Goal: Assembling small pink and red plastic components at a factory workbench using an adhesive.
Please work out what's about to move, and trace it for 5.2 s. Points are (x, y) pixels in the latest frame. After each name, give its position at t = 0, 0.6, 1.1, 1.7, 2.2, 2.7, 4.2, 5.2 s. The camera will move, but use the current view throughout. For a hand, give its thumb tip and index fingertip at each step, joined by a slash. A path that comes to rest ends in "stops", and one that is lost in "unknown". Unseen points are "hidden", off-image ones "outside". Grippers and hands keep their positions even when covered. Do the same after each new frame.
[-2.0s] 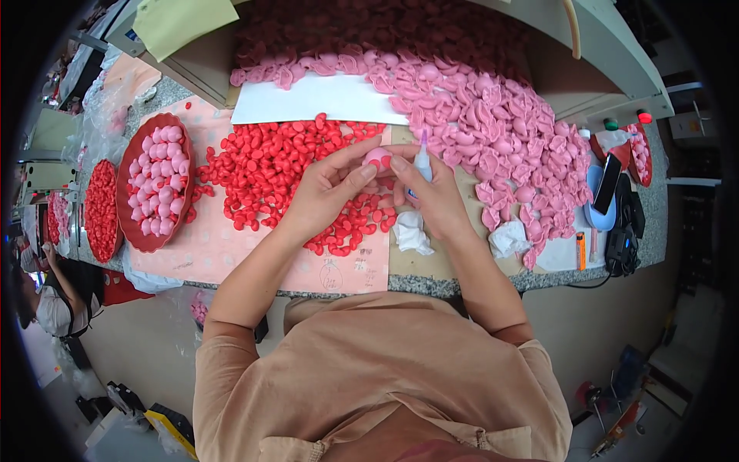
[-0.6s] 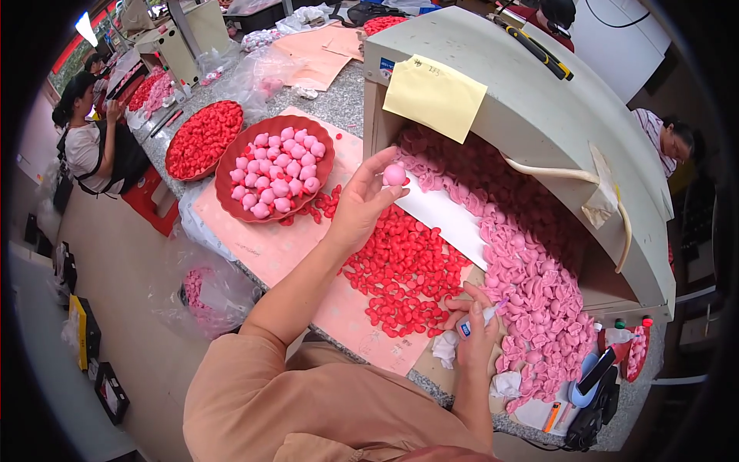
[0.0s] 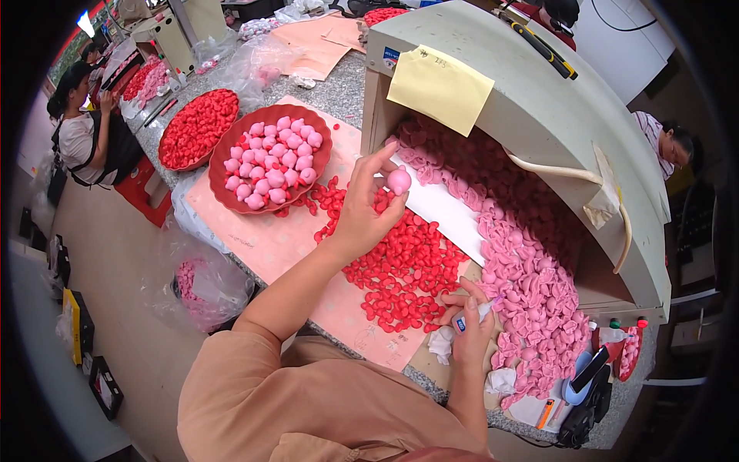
round pink toy with red feet: (398, 181) (387, 172) (386, 162) (247, 142) (223, 137) hidden (368, 174) (448, 218)
glue bottle with purple nozzle: (470, 318) (471, 324) (467, 315) (466, 322) (465, 320) (486, 330) (465, 317) (472, 304)
left hand: (401, 196)/(394, 147) (387, 185)/(386, 152) (366, 161)/(385, 154) (224, 145)/(248, 133) (207, 141)/(222, 125) (580, 337)/(577, 322) (338, 156)/(382, 170) (430, 188)/(458, 216)
right hand: (470, 297)/(462, 283) (467, 305)/(460, 289) (463, 290)/(455, 276) (449, 308)/(442, 290) (453, 289)/(448, 274) (570, 355)/(582, 334) (439, 281)/(439, 264) (479, 276)/(490, 260)

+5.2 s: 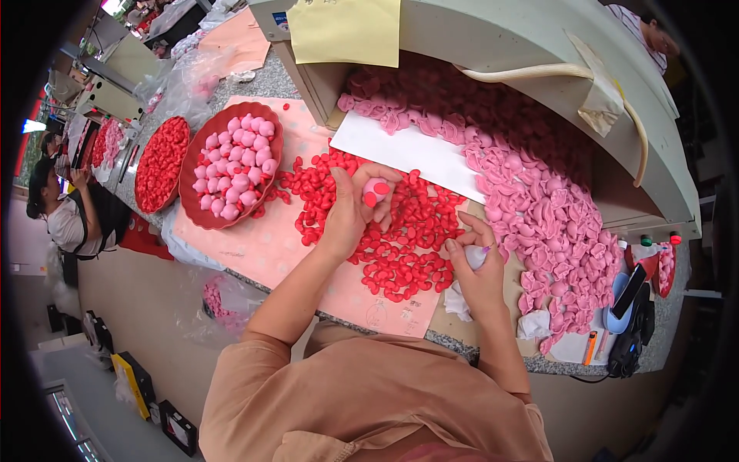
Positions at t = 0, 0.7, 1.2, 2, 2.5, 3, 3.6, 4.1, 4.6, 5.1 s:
round pink toy with red feet: (376, 192) (488, 237) (542, 271) (511, 288) (487, 273) (389, 210) (367, 210) (373, 210) (501, 244) (538, 265)
glue bottle with purple nozzle: (475, 256) (451, 256) (437, 246) (470, 268) (491, 270) stops
orange lighter: (590, 348) (590, 348) (590, 348) (586, 326) (499, 286) (507, 290) (504, 290) (503, 293) (515, 301) (495, 278)
left hand: (334, 165)/(394, 181) (502, 241)/(501, 239) (550, 270)/(546, 263) (526, 299)/(535, 286) (507, 285)/(517, 257) (402, 232)/(408, 184) (356, 215)/(390, 183) (346, 197)/(400, 198) (488, 229)/(508, 231) (539, 245)/(541, 247)
right hand: (450, 245)/(461, 220) (503, 257)/(517, 218) (586, 309)/(591, 291) (602, 332)/(609, 321) (505, 299)/(516, 279) (477, 291)/(489, 277) (471, 292)/(482, 278) (472, 300)/(485, 286) (533, 301)/(551, 283) (561, 306)/(572, 287)

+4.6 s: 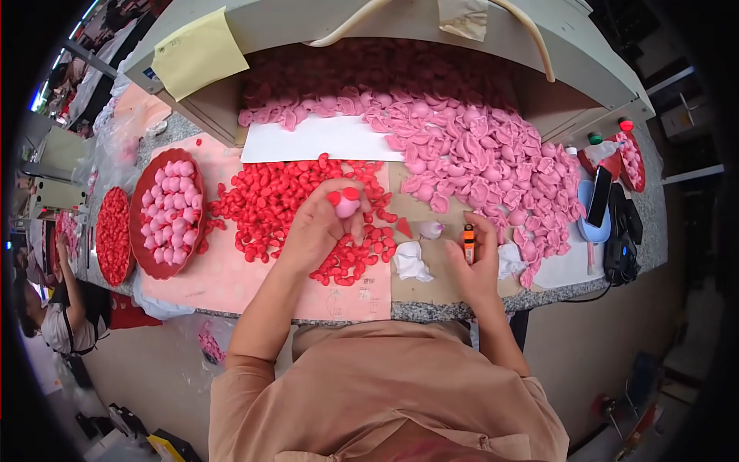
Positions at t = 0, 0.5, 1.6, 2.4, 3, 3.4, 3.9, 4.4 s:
round pink toy with red feet: (345, 202) (411, 204) (323, 239) (686, 235) hidden hidden hidden hidden
orange lighter: (469, 243) (464, 228) (499, 292) (640, 233) (661, 181) (664, 188) (638, 229) (530, 241)
left hand: (312, 194)/(355, 184) (395, 183)/(406, 183) (334, 255)/(328, 221) (654, 282)/(682, 238) (626, 176)/(610, 144) (598, 138)/(590, 117) (567, 153)/(566, 141) (518, 255)/(527, 209)
right hand: (448, 244)/(462, 216) (485, 237)/(493, 210) (472, 283)/(467, 285) (688, 246)/(684, 233) (678, 175)/(674, 179) (681, 181)/(679, 180) (663, 213)/(660, 207) (592, 250)/(585, 233)

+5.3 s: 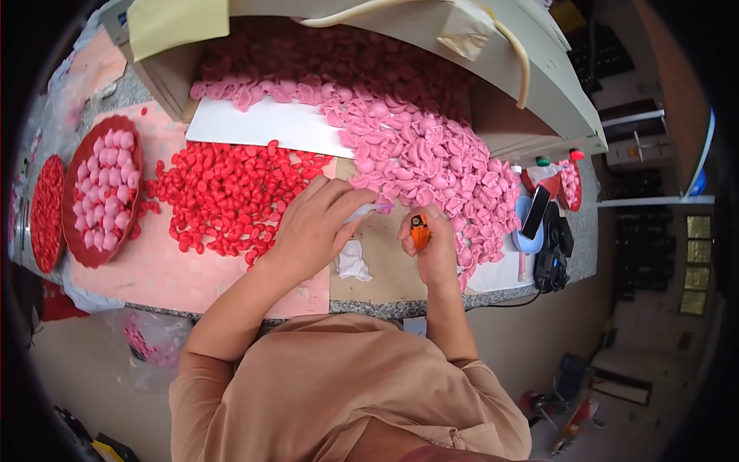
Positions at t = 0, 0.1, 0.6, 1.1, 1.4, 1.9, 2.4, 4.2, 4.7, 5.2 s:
glue bottle with purple nozzle: (363, 211) (363, 209) (363, 208) (363, 208) (362, 207) (361, 208) (328, 187) (428, 220) (382, 228) (347, 217)
orange lighter: (420, 231) (421, 229) (415, 228) (413, 228) (412, 227) (409, 227) (406, 248) (513, 265) stops
pink plastic half shell: hidden hidden hidden hidden hidden hidden hidden hidden (352, 121) (270, 160)
left hand: (357, 219)/(371, 195) (337, 216)/(352, 192) (333, 212)/(348, 190) (340, 211)/(356, 189) (341, 211)/(358, 188) (346, 212)/(364, 187) (374, 186)/(368, 170) (378, 120)/(378, 96) (344, 122)/(358, 104) (263, 165)/(281, 128)
right hand: (433, 205)/(405, 231) (415, 203)/(392, 221) (404, 195)/(391, 198) (411, 193)/(396, 198) (412, 194)/(398, 198) (416, 192)/(401, 198) (412, 244)/(420, 231) (483, 259)/(480, 243) (389, 265)/(399, 257) (335, 247)/(344, 231)

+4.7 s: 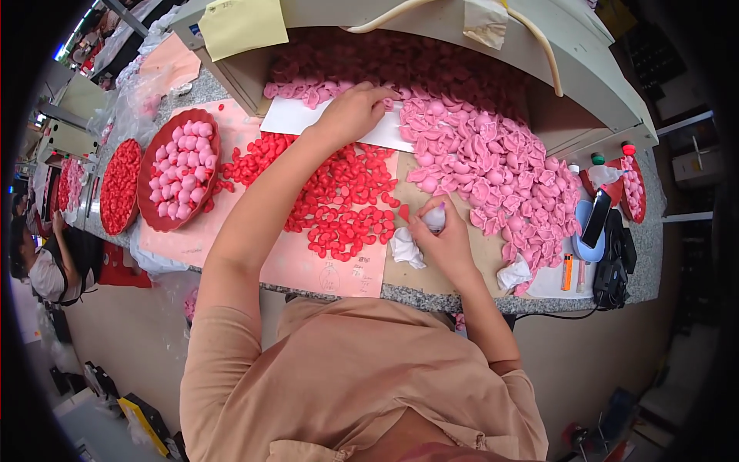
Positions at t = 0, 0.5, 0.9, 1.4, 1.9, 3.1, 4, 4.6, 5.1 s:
glue bottle with purple nozzle: (434, 217) (377, 201) (364, 160) (382, 148) (385, 155) (373, 165) (379, 160) (389, 152) (419, 149)
pink plastic half shell: (387, 104) (319, 125) (315, 163) (324, 150) (335, 152) (342, 154) (357, 152) (367, 146) (360, 125)
red plastic feet piece: hidden hidden (343, 153) (357, 146) (359, 156) (355, 163) (362, 154) (362, 145) (361, 135)
left hand: (380, 105)/(391, 91) (313, 126)/(328, 105) (324, 152)/(332, 158) (326, 146)/(336, 142) (335, 154)/(340, 145) (338, 155)/(347, 147) (348, 150)/(363, 147) (355, 149)/(367, 138) (346, 123)/(366, 113)
right hand: (415, 220)/(424, 214) (369, 199)/(377, 187) (338, 160)/(341, 146) (358, 146)/(358, 134) (359, 159)/(360, 145) (352, 164)/(351, 160) (359, 158)/(356, 157) (372, 146)/(365, 151) (399, 147)/(403, 142)

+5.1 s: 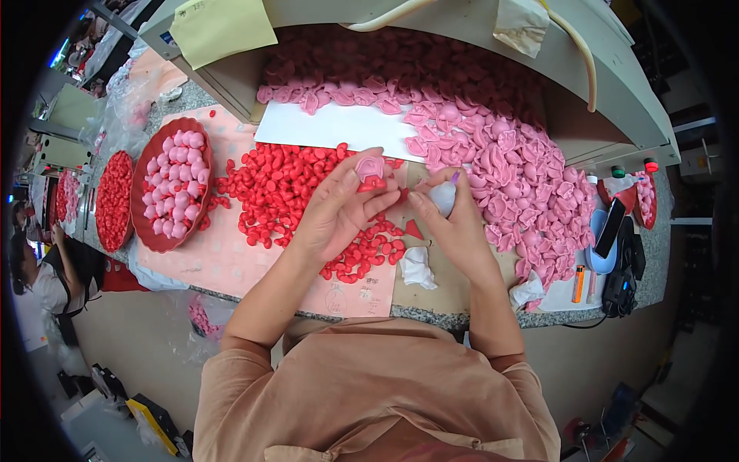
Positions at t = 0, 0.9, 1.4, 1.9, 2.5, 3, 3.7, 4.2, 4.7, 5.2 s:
glue bottle with purple nozzle: (443, 196) (471, 188) (457, 190) (455, 189) (460, 188) (456, 188) (457, 189) (461, 190) stops
pink plastic half shell: (369, 169) (404, 192) (400, 192) (399, 192) (402, 192) (401, 191) (401, 187) (404, 179) (404, 171) hidden
red plastic feet piece: (372, 184) (390, 189) (387, 189) (387, 190) (390, 190) (388, 189) (389, 187) (393, 187) (400, 182) hidden
left hand: (351, 170)/(376, 149) (380, 175)/(407, 170) (375, 173)/(402, 172) (376, 175)/(404, 173) (380, 175)/(406, 175) (379, 175)/(406, 174) (379, 173)/(404, 169) (381, 175)/(402, 164) (386, 179)/(398, 158) unknown
right hand: (419, 195)/(424, 185) (469, 189)/(475, 179) (450, 191)/(461, 183) (444, 191)/(456, 181) (451, 189)/(463, 180) (443, 189)/(460, 179) (441, 193)/(461, 178) (443, 192)/(463, 179) (441, 193)/(464, 176) (446, 191)/(468, 175)

